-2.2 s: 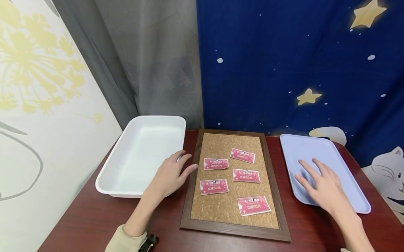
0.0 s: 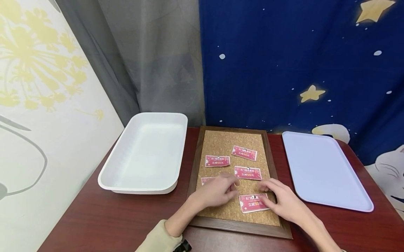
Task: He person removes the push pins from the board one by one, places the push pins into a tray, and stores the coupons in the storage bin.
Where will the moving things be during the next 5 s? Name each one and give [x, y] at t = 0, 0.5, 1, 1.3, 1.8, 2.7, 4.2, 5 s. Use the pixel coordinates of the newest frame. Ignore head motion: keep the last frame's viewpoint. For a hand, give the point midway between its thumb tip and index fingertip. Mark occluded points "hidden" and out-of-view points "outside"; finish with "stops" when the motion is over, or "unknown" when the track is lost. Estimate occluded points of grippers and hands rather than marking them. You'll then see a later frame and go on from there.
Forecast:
pink coupon: [254, 203] [254, 203] [254, 202] [253, 202] [253, 203] [252, 202] [254, 202] [247, 189]
small metal push pin: [254, 197] [254, 197] [255, 196] [254, 197] [253, 196] [252, 195] [255, 196] [270, 183]
left hand: [235, 191] [238, 197] [239, 199] [240, 199] [239, 199] [237, 198] [238, 199] [230, 186]
right hand: [255, 193] [253, 198] [251, 199] [251, 199] [251, 198] [251, 198] [255, 198] [269, 186]

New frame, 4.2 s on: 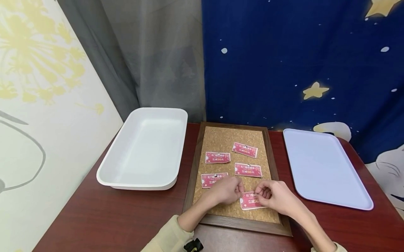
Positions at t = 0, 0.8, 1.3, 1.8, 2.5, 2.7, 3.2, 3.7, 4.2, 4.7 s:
pink coupon: [254, 200] [247, 187] [230, 169] [212, 154] [187, 144] [180, 143] [164, 146] [156, 150] [156, 154] [156, 155]
small metal push pin: [256, 194] [271, 181] hidden hidden hidden hidden hidden hidden hidden hidden
left hand: [238, 197] [230, 184] [214, 168] [195, 155] [170, 149] [162, 148] [146, 151] [140, 153] [140, 157] [139, 159]
right hand: [255, 196] [270, 184] [281, 178] [289, 175] [301, 172] [306, 172] [314, 174] [325, 177] [330, 179] [332, 179]

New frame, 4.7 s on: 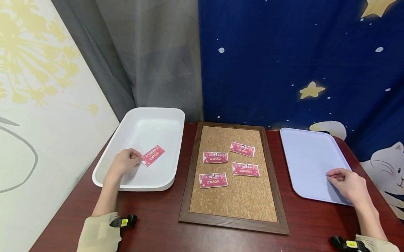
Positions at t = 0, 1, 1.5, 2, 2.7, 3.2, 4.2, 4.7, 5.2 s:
left hand: [136, 159] [137, 154] [147, 151] [163, 151] [187, 161] [201, 172] [199, 179] stops
right hand: [328, 178] [324, 172] [314, 168] [301, 166] [278, 168] [251, 169] [213, 174] [210, 177] [209, 176]

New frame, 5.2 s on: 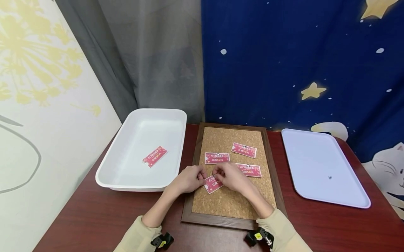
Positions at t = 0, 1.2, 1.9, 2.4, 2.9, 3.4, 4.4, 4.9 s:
pink coupon: [215, 183] [215, 182] [210, 166] [199, 153] [190, 148] [175, 143] [154, 151] [154, 154]
small metal push pin: [214, 176] [217, 175] hidden hidden hidden hidden hidden [334, 178]
left hand: [200, 181] [200, 179] [194, 166] [181, 158] [171, 152] [155, 149] [136, 155] [135, 160]
right hand: [211, 176] [214, 175] [237, 165] [259, 163] [277, 162] [295, 164] [327, 171] [336, 179]

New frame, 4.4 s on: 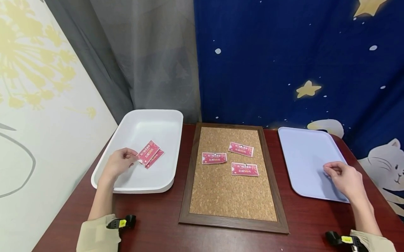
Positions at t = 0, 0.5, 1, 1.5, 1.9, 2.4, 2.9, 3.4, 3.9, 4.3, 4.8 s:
left hand: [133, 157] [132, 162] [132, 162] [131, 158] [138, 154] [150, 152] [170, 153] [182, 153] [198, 153] [211, 155] [226, 159]
right hand: [323, 169] [333, 176] [335, 178] [338, 173] [330, 169] [314, 163] [299, 160] [283, 157] [264, 159] [252, 160] [246, 164]

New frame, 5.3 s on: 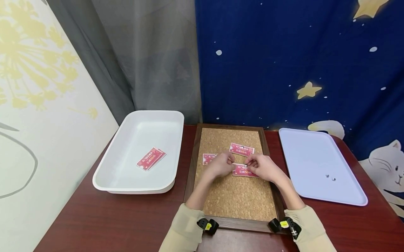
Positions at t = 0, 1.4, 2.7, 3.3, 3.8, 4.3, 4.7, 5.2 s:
pink coupon: [245, 170] [245, 170] [245, 170] [245, 170] [245, 170] [244, 168] [244, 166] [238, 162]
small metal push pin: [247, 166] [245, 165] [246, 165] [246, 165] [245, 165] [250, 161] [258, 157] [262, 155]
left hand: [232, 165] [230, 167] [231, 167] [231, 168] [231, 167] [230, 165] [229, 163] [223, 160]
right hand: [245, 166] [243, 166] [243, 166] [244, 166] [244, 167] [248, 163] [256, 160] [260, 157]

